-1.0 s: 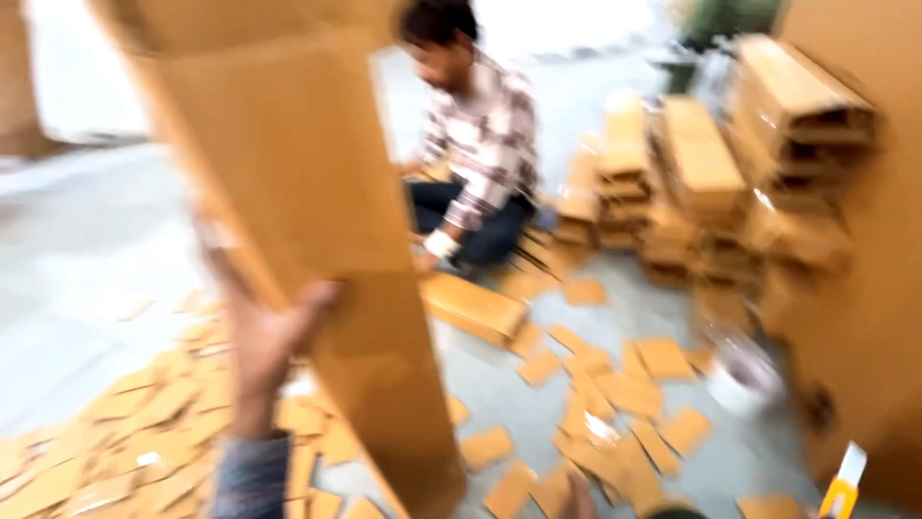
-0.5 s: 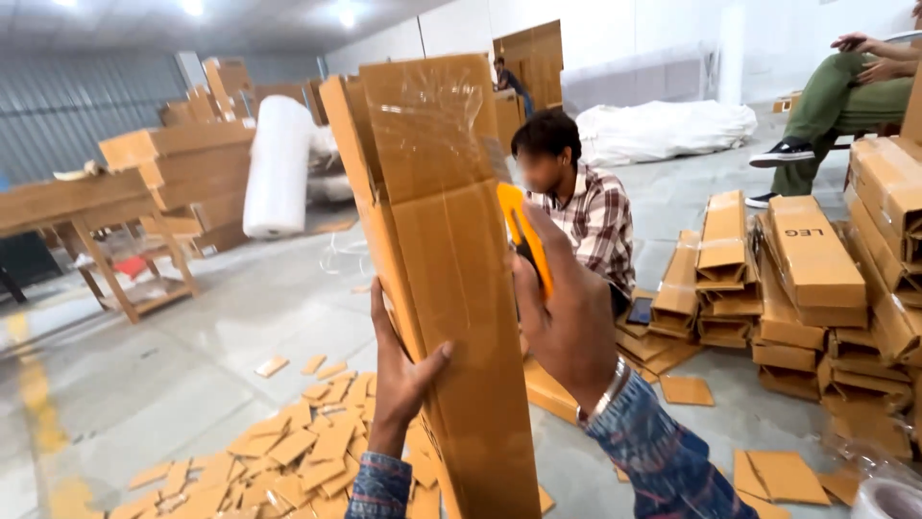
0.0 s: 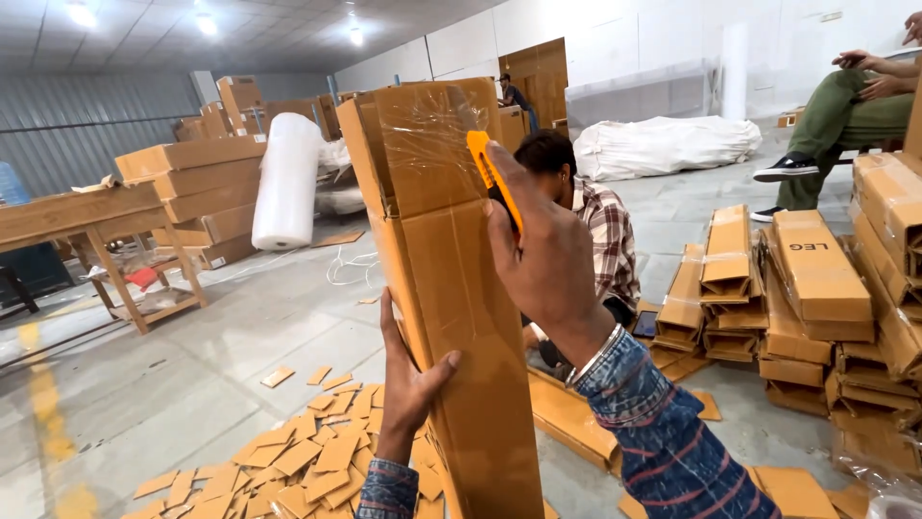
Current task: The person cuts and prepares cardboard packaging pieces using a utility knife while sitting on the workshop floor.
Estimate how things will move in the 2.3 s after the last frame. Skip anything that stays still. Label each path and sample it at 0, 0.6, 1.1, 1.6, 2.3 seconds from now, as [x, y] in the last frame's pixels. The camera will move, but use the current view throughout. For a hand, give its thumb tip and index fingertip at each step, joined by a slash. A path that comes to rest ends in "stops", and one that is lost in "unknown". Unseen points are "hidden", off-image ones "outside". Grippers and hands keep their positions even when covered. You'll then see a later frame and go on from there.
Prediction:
long cardboard box: [458, 306] [452, 306] [440, 307] [426, 306] [443, 311]
yellow utility knife: [490, 173] [524, 80] [511, 119] [507, 229] [645, 372]
strip of clear tape: [432, 130] [436, 124] [438, 134] [478, 229] [521, 329]
left hand: [456, 353]/[383, 287] [454, 354]/[384, 285] [452, 338]/[371, 283] [449, 327]/[360, 285] [458, 326]/[364, 285]
right hand: [490, 203]/[500, 138] [472, 105]/[489, 111] [468, 136]/[473, 144] [469, 236]/[474, 235] [607, 375]/[613, 365]

